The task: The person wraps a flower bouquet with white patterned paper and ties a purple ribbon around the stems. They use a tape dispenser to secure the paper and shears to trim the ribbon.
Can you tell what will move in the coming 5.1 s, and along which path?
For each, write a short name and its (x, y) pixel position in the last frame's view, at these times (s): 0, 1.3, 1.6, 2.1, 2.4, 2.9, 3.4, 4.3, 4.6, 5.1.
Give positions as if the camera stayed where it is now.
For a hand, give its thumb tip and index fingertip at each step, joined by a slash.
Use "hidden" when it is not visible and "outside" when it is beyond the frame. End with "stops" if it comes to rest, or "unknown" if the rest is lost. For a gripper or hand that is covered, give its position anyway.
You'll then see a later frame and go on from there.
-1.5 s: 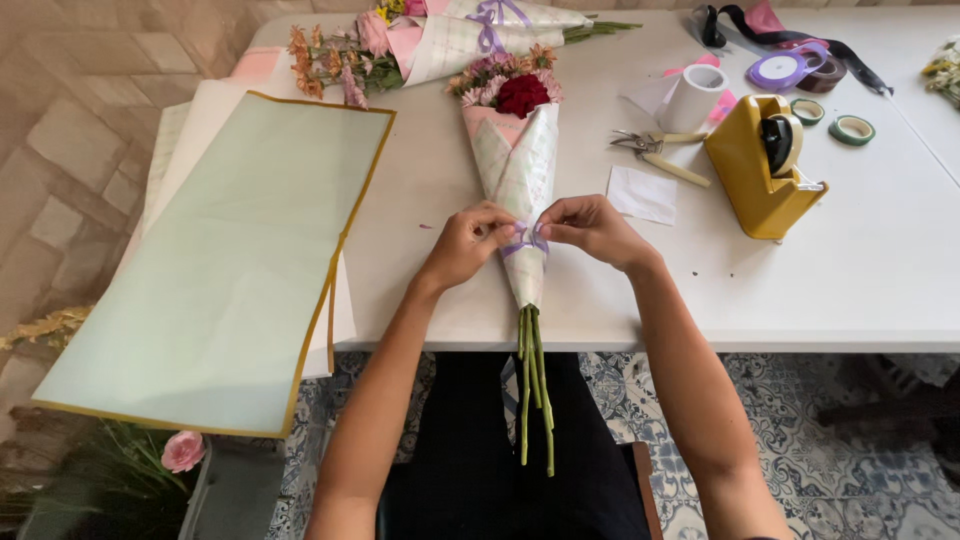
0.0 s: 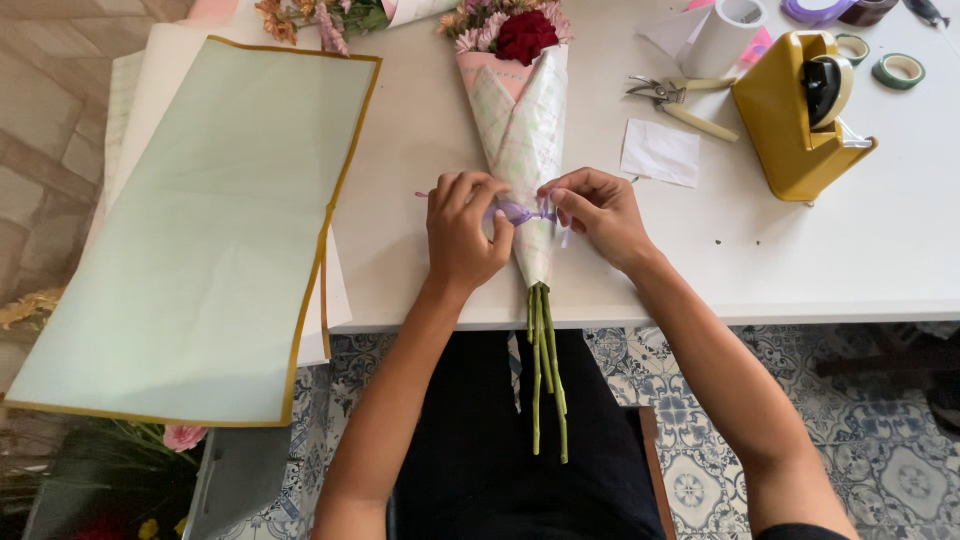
left hand: (497, 213)/(506, 189) (515, 220)/(512, 222) (525, 234)/(521, 231) (534, 233)/(533, 225) (538, 215)/(536, 210) (540, 208)/(541, 204) (545, 204)/(542, 197) (539, 201)/(524, 191) (536, 208)/(529, 206) (529, 210)/(530, 207)
right hand: (548, 196)/(550, 196) (571, 211)/(562, 212) (577, 226)/(565, 221) (581, 202)/(571, 204) (567, 202)/(560, 195) (557, 202)/(552, 197) (549, 200)/(545, 193) (544, 202)/(536, 191) (549, 202)/(538, 203) (553, 207)/(544, 217)

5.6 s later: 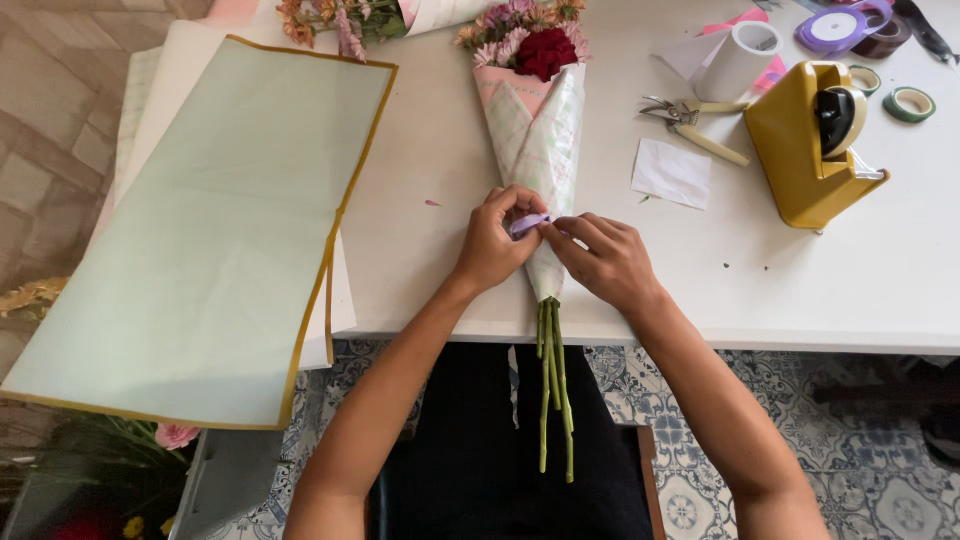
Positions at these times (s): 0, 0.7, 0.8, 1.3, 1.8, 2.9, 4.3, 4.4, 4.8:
right hand: (557, 229)/(546, 233) (567, 225)/(552, 229) (569, 221)/(553, 228) (566, 220)/(555, 227) (555, 228)/(550, 228) (558, 221)/(550, 220) (560, 223)/(559, 220) stops

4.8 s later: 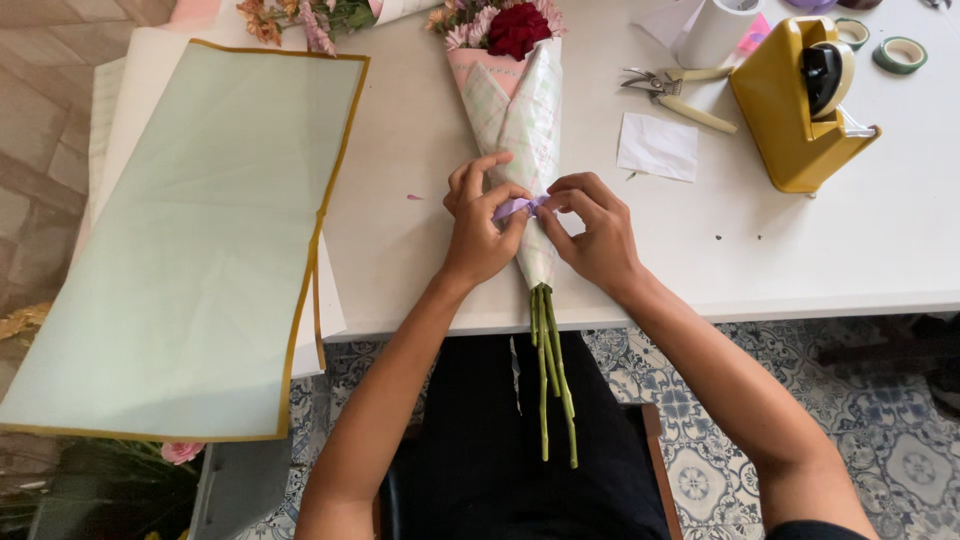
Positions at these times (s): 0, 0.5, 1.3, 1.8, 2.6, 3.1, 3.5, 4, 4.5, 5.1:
left hand: (526, 213)/(528, 206) (527, 211)/(530, 206) (524, 212)/(525, 208) (509, 217)/(507, 216) (525, 228)/(520, 229) (517, 205)/(517, 205) (535, 206)/(530, 206) (529, 225)/(523, 228) (530, 217)/(530, 198) (525, 220)/(517, 222)
right hand: (545, 205)/(544, 205) (542, 210)/(543, 205) (551, 200)/(547, 201) (562, 212)/(562, 210) (551, 199)/(549, 198) (559, 195)/(558, 190) (546, 219)/(546, 211) (548, 212)/(545, 207) stops

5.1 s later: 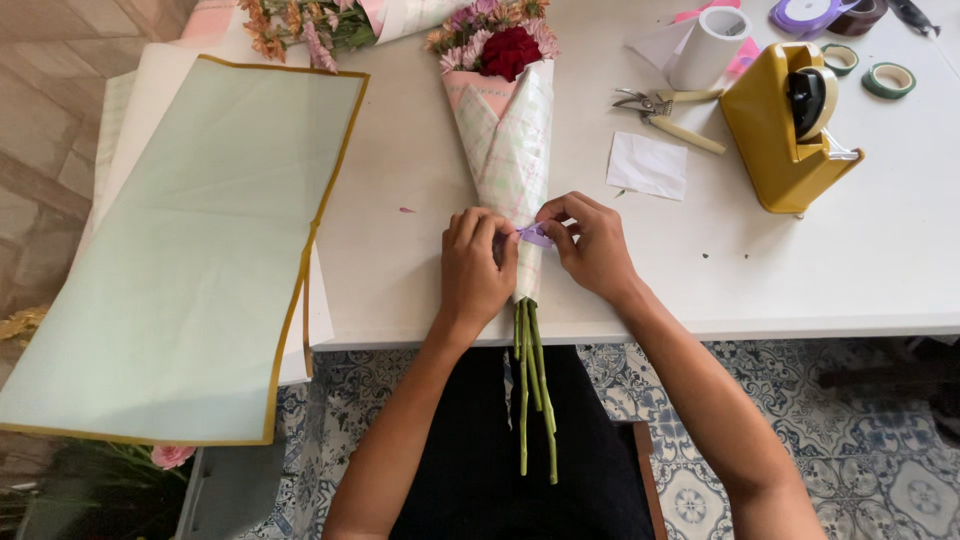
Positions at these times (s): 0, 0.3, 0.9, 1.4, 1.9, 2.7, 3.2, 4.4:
left hand: (517, 236)/(508, 237) (512, 236)/(506, 234) (517, 240)/(520, 235) (512, 243)/(506, 229) (515, 242)/(523, 231) (522, 251)/(528, 241) (528, 254)/(528, 237) (821, 187)/(845, 135)
right hand: (549, 222)/(542, 221) (549, 223)/(542, 224) (547, 231)/(537, 220) (544, 223)/(538, 218) (545, 224)/(544, 209) (541, 216)/(543, 216) (540, 222)/(539, 220) (834, 138)/(841, 145)

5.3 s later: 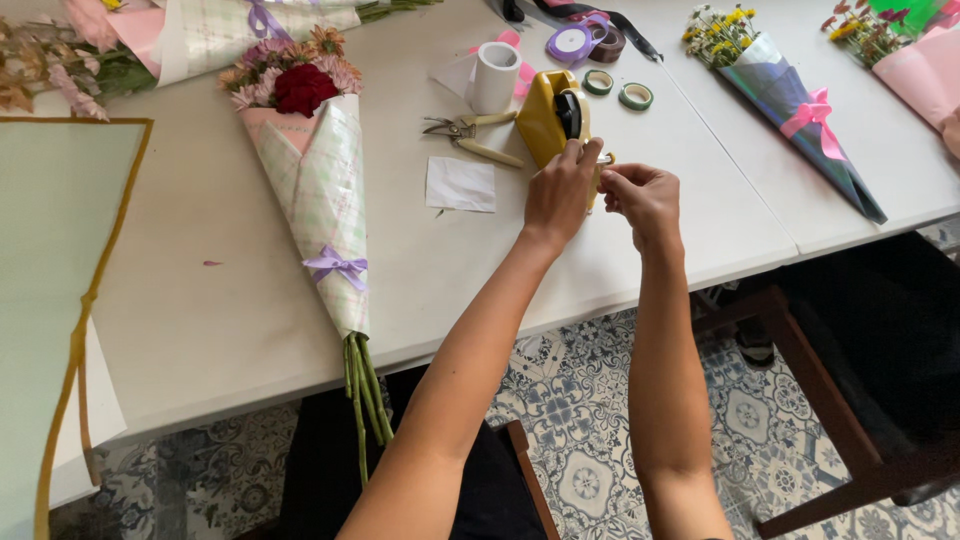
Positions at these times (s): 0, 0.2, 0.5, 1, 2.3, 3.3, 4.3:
left hand: (582, 182)/(598, 147) (578, 182)/(597, 154) (507, 232)/(510, 190) (328, 240)/(322, 235) (335, 277)/(331, 264) (326, 276)/(339, 255) (318, 274)/(332, 266)
right hand: (597, 172)/(600, 174) (594, 196)/(596, 197) (562, 203)/(561, 206) (363, 270)/(375, 248) (357, 246)/(353, 237) (357, 251)/(348, 230) (363, 230)/(361, 226)

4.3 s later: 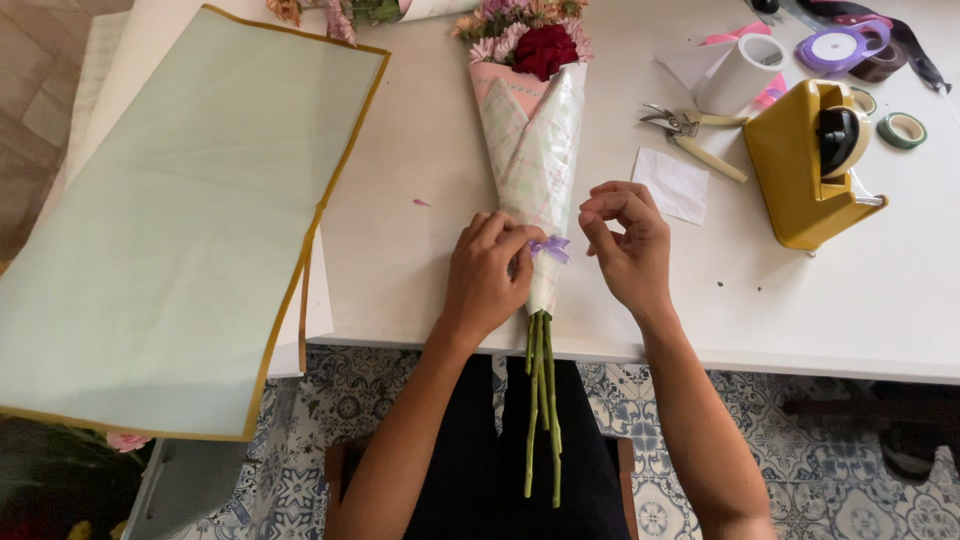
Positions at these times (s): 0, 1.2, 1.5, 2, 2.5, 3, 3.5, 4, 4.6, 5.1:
left hand: (525, 246)/(541, 242) (529, 251)/(541, 235) (528, 251)/(537, 234) (526, 247)/(542, 241) (528, 249)/(537, 233) (526, 247)/(532, 234) (524, 248)/(528, 233) (548, 249)/(549, 246) (541, 248)/(536, 241) (496, 190)/(481, 174)
right hand: (583, 215)/(583, 210) (555, 240)/(558, 229) (547, 235)/(560, 193) (568, 228)/(569, 222) (547, 245)/(545, 232) (545, 235)/(563, 205) (550, 244)/(549, 231) (568, 237)/(564, 230) (571, 228)/(563, 217) (494, 360)/(584, 277)

